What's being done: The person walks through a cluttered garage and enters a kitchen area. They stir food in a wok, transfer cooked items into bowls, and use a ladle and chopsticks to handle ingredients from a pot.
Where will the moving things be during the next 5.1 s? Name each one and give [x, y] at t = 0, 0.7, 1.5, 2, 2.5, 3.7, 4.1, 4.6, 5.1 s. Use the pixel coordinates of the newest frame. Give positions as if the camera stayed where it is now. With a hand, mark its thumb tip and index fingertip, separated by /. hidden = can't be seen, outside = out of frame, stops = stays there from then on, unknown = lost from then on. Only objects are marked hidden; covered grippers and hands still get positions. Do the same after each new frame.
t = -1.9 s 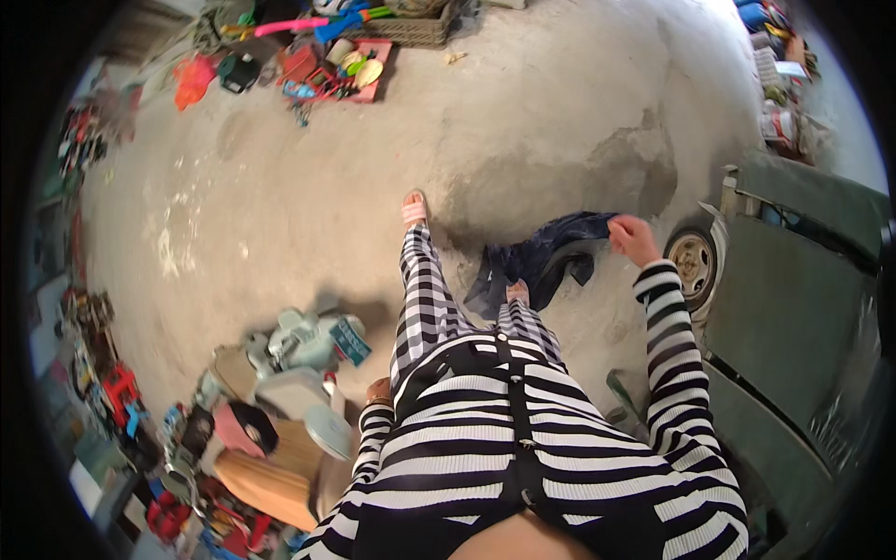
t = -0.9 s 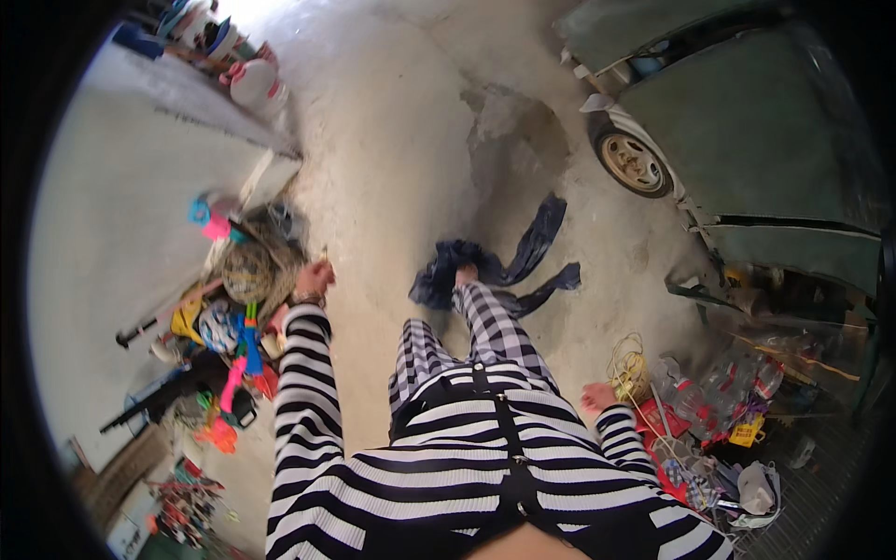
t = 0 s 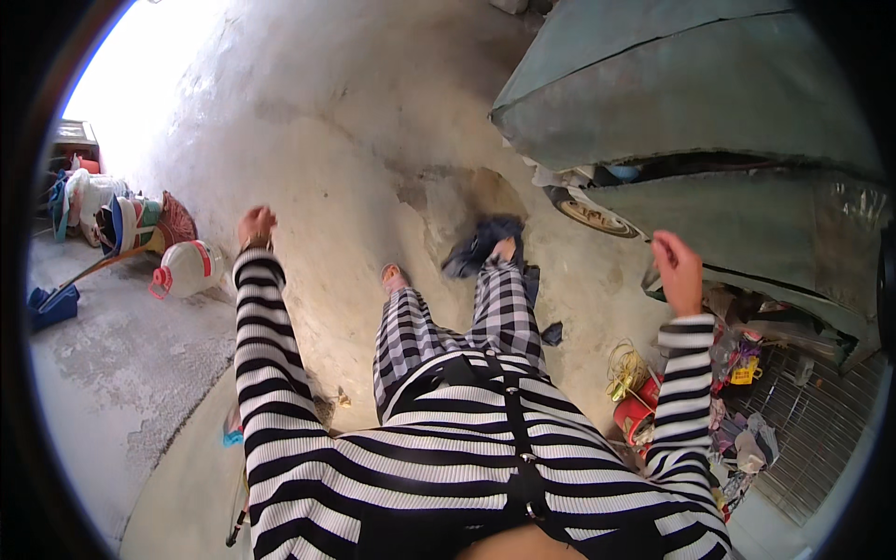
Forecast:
left hand: [267, 204]/[268, 206] [319, 332]/[326, 334] [184, 150]/[187, 153] [186, 193]/[190, 200] [171, 171]/[176, 172] [467, 67]/[466, 64] [488, 114]/[487, 114] [504, 134]/[503, 130] [578, 246]/[575, 240]
right hand: [658, 247]/[660, 240] [486, 37]/[485, 31] [363, 18]/[367, 21] outside [196, 6]/[200, 6] [242, 53]/[247, 51] [283, 69]/[285, 67] [376, 300]/[374, 291] [328, 271]/[319, 264]

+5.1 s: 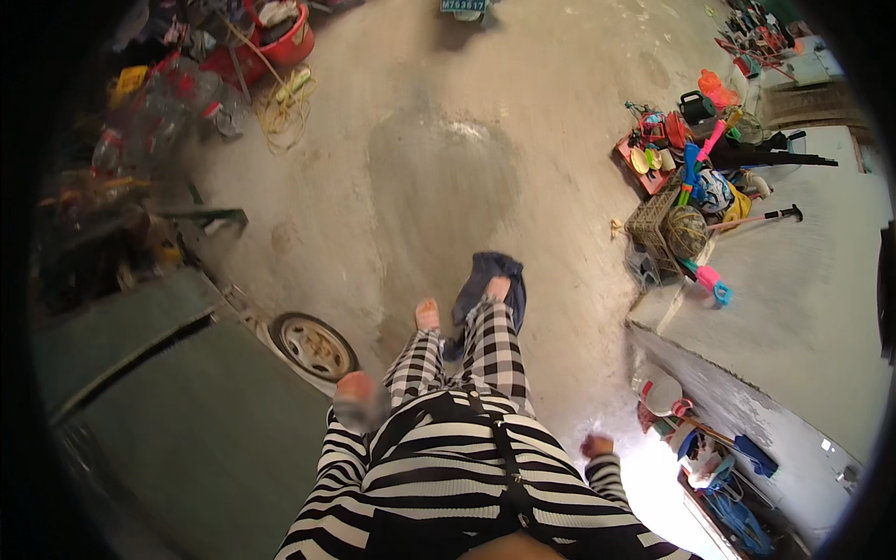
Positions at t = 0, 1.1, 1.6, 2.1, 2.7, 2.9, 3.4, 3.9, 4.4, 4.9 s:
left hand: [361, 379]/[363, 382] [247, 110]/[247, 115] [333, 36]/[333, 40] [311, 12]/[309, 15] [323, 42]/[322, 47] [379, 30]/[377, 33] [457, 33]/[452, 35] [512, 114]/[507, 112] [515, 222]/[512, 216] [559, 295]/[554, 290]
right hand: [583, 438]/[585, 443] [511, 317]/[522, 320] [444, 146]/[436, 150] [264, 201]/[258, 204] [273, 225]/[270, 224] [258, 217]/[256, 212] [293, 158]/[293, 158] [225, 110]/[223, 104] [258, 213]/[255, 210] [482, 501]/[481, 498]

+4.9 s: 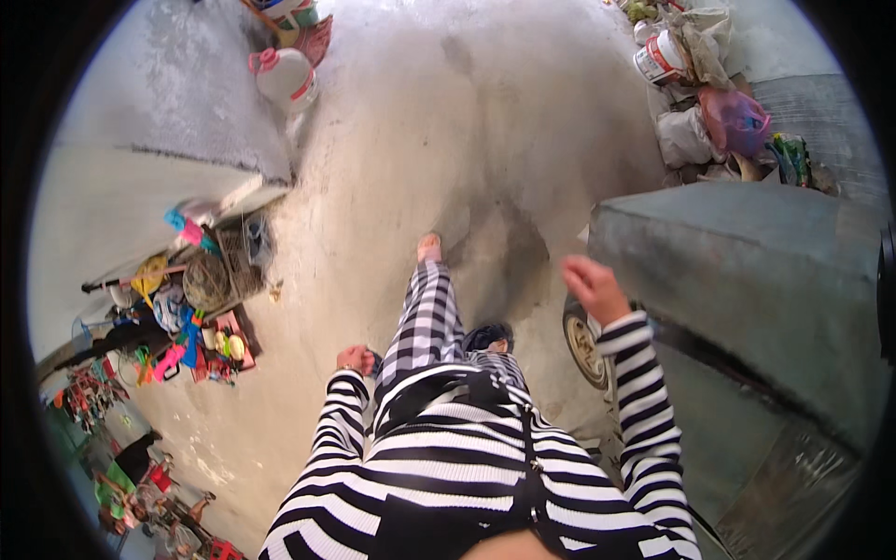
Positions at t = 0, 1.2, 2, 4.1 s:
left hand: [363, 346]/[366, 349] [353, 344]/[356, 344] [203, 399]/[190, 395] [380, 537]/[379, 532]
right hand: [571, 283]/[570, 275] [531, 270]/[530, 275] [475, 241]/[478, 245] [416, 433]/[420, 431]

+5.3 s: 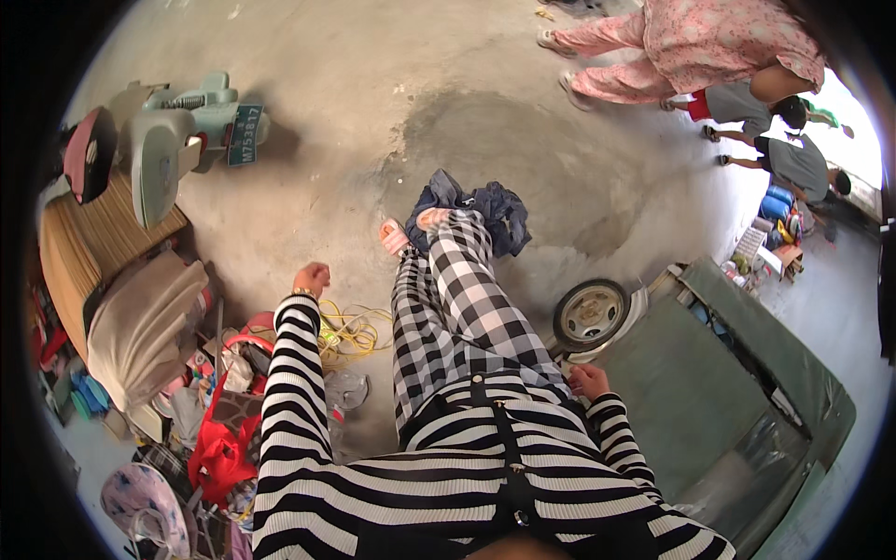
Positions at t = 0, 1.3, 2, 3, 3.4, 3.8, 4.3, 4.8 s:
left hand: [323, 267]/[325, 266] [614, 134]/[606, 134] [696, 221]/[691, 220] [736, 212]/[731, 209] [650, 196]/[642, 194] [612, 161]/[603, 164] [559, 73]/[555, 76] [470, 56]/[467, 64]
right hand: [572, 368]/[568, 371] [659, 323]/[653, 321] [543, 328]/[540, 327] [718, 282]/[713, 281] [721, 258]/[717, 259] [713, 180]/[709, 181] [675, 65]/[678, 74] outside

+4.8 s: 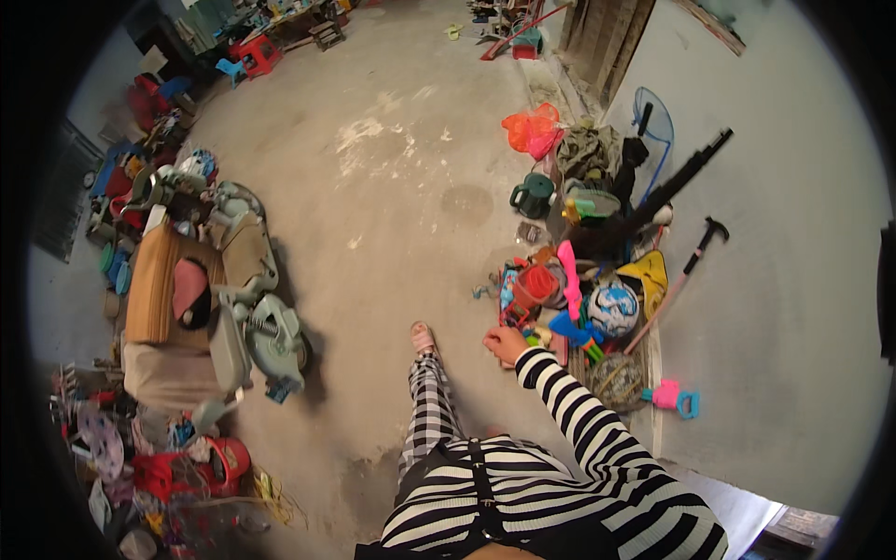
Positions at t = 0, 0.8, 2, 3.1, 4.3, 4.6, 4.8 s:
translucent patterned door curtain panel: [588, 35] [588, 35] outside hidden hidden hidden [787, 72]
translucent patterned door curtain panel: [620, 45] [620, 45] [695, 24] hidden hidden [751, 62] [751, 62]
left hand: [395, 489]/[394, 488] [374, 149]/[380, 149] outside outside [810, 138]/[813, 142] [802, 141]/[801, 143] [802, 157]/[800, 160]
right hand: [485, 339]/[488, 340] [511, 172]/[510, 177] [641, 10]/[649, 11] [667, 67]/[661, 68] [791, 142]/[789, 146] [799, 158]/[795, 161] [807, 172]/[804, 172]

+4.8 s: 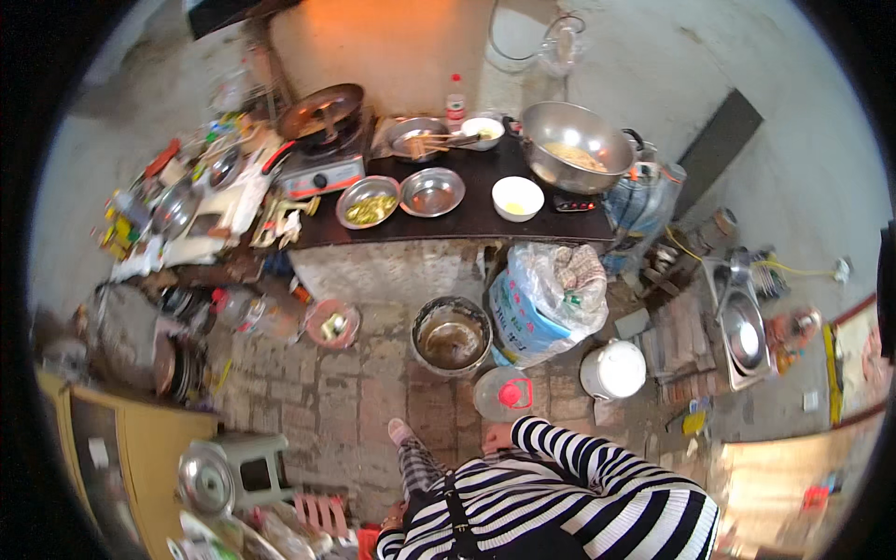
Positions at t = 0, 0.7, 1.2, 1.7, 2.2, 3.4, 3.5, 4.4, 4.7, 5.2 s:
metal ladle: [326, 119] [326, 119] [326, 119] [326, 119] [326, 119] [495, 65] [561, 100] [575, 138] [547, 131] [586, 144]
left hand: [403, 507]/[396, 505] [349, 397]/[351, 396] [353, 326]/[355, 326] [368, 280]/[369, 286] [349, 331]/[350, 331] [292, 287]/[295, 286] [297, 289]/[300, 289] [320, 295]/[322, 296] stops
right hand: [478, 447]/[487, 446] [469, 182]/[475, 183] [434, 141]/[439, 127] [433, 229]/[439, 227] [369, 175]/[372, 175] [506, 107]/[508, 106] [566, 137]/[568, 137] [592, 161]/[595, 165] [576, 155]/[579, 156] [601, 168]/[606, 170]

